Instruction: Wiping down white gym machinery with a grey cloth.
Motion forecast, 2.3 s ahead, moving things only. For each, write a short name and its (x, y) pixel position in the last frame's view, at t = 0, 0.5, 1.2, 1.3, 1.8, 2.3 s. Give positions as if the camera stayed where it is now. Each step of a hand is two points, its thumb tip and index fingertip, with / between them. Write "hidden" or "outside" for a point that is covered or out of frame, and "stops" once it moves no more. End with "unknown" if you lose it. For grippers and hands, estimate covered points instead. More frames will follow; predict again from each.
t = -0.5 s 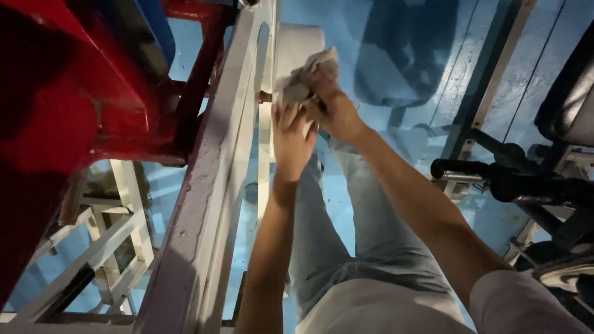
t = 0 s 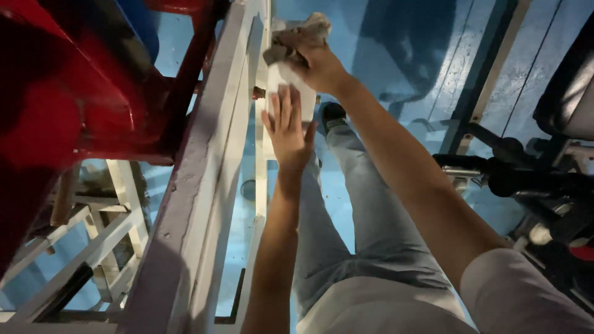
grey cloth: (297, 39) (303, 103) (297, 77) (297, 97) (297, 82) (298, 131)
left hand: (320, 120)/(298, 93) (313, 167)/(295, 149) (310, 143)/(299, 126) (310, 153)/(297, 135) (306, 167)/(289, 153) (303, 164)/(298, 152)
right hand: (290, 65)/(284, 42) (291, 139)/(277, 119) (290, 101)/(279, 79) (290, 123)/(278, 100) (291, 104)/(276, 81) (290, 161)/(282, 137)

